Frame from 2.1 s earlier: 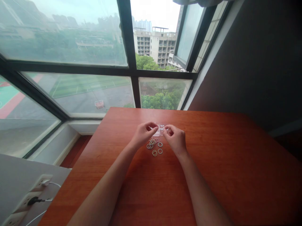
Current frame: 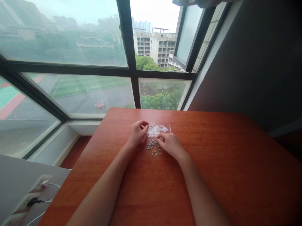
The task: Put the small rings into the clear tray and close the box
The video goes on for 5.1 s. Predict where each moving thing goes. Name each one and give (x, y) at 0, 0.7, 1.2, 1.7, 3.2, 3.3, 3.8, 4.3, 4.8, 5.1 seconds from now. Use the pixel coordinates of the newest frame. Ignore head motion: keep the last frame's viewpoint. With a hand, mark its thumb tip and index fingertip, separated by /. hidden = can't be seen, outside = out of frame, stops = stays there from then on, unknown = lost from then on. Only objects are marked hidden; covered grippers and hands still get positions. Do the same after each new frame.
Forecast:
small pink ring: hidden (158, 143) (158, 143) (158, 143) (157, 142) (160, 137) (160, 131) (158, 128) stops
small pink ring: (157, 141) (158, 138) (161, 130) (158, 128) hidden hidden hidden hidden hidden hidden
left hand: (149, 126)/(149, 126) (149, 126)/(150, 127) (160, 130)/(160, 132) (153, 127)/(153, 128) (151, 128)/(153, 128) (152, 128)/(153, 128) (159, 132)/(159, 133) (154, 127)/(154, 128) (152, 125)/(152, 126) (149, 126)/(150, 126)
right hand: (158, 140)/(158, 140) (159, 139)/(158, 139) (163, 130)/(163, 131) (163, 130)/(162, 131) (160, 140)/(159, 141) (161, 137)/(160, 137) (163, 131)/(163, 132) (163, 132)/(163, 132) (161, 136)/(160, 135) (158, 138)/(158, 138)

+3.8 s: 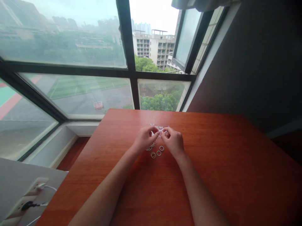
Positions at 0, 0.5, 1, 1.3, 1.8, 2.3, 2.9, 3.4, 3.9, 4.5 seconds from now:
small pink ring: hidden hidden (155, 141) (155, 141) (158, 140) (160, 134) (159, 132) (159, 132) (156, 129) (156, 129)
left hand: (159, 133)/(158, 135) (153, 128)/(153, 130) (151, 127)/(151, 127) (149, 127)/(149, 127) (149, 128)/(150, 128) (152, 129)/(153, 130) (158, 133)/(157, 135) (157, 133)/(158, 135) (153, 128)/(152, 129) (147, 127)/(147, 127)
right hand: (162, 133)/(162, 133) (162, 133)/(162, 133) (160, 137)/(159, 136) (157, 139)/(157, 140) (159, 142)/(160, 143) (161, 135)/(160, 136) (161, 133)/(161, 134) (161, 133)/(161, 133) (161, 133)/(159, 134) (150, 142)/(149, 142)

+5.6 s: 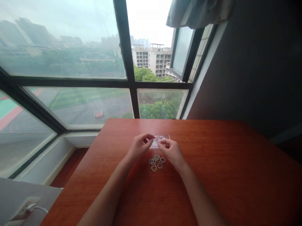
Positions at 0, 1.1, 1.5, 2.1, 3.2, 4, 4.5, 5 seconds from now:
small pale yellow ring: hidden (158, 157) (158, 157) (158, 157) (158, 157) (158, 157) (161, 151) (157, 146)
small pink ring: (159, 144) (163, 139) (161, 138) (161, 138) (161, 138) (161, 138) hidden hidden
left hand: (153, 141)/(154, 140) (150, 137)/(151, 135) (147, 138)/(148, 138) (146, 141)/(148, 140) (147, 142)/(148, 141) (147, 142)/(149, 142) (150, 143)/(151, 143) (156, 148)/(156, 150)
right hand: (157, 144)/(157, 146) (162, 140)/(162, 142) (163, 150)/(162, 151) (163, 159)/(161, 160) (163, 157)/(160, 158) (161, 155)/(160, 156) (162, 150)/(162, 151) (160, 147)/(160, 148)

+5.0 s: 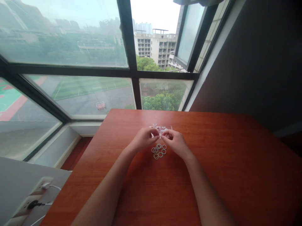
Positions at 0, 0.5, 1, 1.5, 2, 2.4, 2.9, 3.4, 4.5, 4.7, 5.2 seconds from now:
small yellow ring: hidden hidden hidden (159, 147) (159, 147) (159, 147) (159, 147) (159, 147) (159, 146) (159, 147) (161, 135)
small pale yellow ring: (159, 136) (152, 134) (152, 134) (152, 134) (152, 134) hidden hidden hidden hidden hidden hidden
left hand: (158, 137)/(158, 139) (150, 132)/(150, 133) (149, 132)/(150, 132) (149, 131)/(150, 132) (149, 131)/(150, 132) (149, 131)/(150, 132) (150, 132)/(150, 133) (150, 132)/(151, 133) (151, 133)/(152, 134) (151, 133)/(152, 134) (156, 134)/(156, 135)
right hand: (162, 137)/(162, 138) (161, 145)/(160, 145) (162, 146)/(160, 146) (166, 145)/(163, 146) (161, 145)/(159, 146) (161, 145)/(160, 145) (162, 142)/(161, 143) (161, 145)/(161, 146) (161, 143)/(161, 143) (160, 145)/(161, 146) (163, 137)/(162, 137)

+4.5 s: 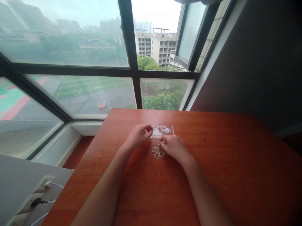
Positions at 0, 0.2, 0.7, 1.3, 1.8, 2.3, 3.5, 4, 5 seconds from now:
small yellow ring: (157, 156) (157, 156) (157, 156) (157, 156) (157, 156) (157, 155) (163, 133) (154, 132) (153, 134)
small yellow ring: (160, 146) (159, 146) (162, 135) (157, 133) (154, 135) (154, 135) hidden hidden hidden
left hand: (152, 132)/(153, 133) (152, 132)/(153, 133) (157, 133)/(157, 135) (156, 134)/(157, 135) (149, 129)/(150, 130) (149, 129)/(150, 130) (159, 132)/(160, 134) (155, 131)/(155, 132) (149, 129)/(150, 129)
right hand: (162, 143)/(162, 143) (161, 145)/(162, 145) (164, 136)/(163, 137) (165, 135)/(164, 135) (165, 136)/(164, 136) (160, 152)/(158, 153) (165, 134)/(165, 134) (165, 133)/(165, 134) (160, 152)/(159, 154)

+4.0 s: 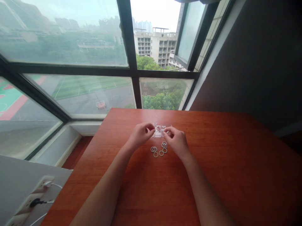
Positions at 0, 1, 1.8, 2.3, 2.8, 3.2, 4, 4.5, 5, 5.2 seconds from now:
small yellow ring: (156, 154) (156, 154) (163, 137) (161, 134) (153, 131) (152, 134) stops
left hand: (154, 131)/(154, 132) (148, 129)/(149, 129) (153, 130)/(154, 131) (160, 135)/(160, 137) (153, 130)/(154, 132) (150, 130)/(151, 131) stops
right hand: (165, 133)/(164, 134) (159, 151)/(159, 154) (163, 137)/(163, 138) (164, 134)/(164, 135) (164, 135)/(163, 135) (163, 136)/(162, 136) (157, 148)/(156, 148) (161, 142)/(160, 143) (158, 147)/(159, 149) (158, 144)/(159, 145)

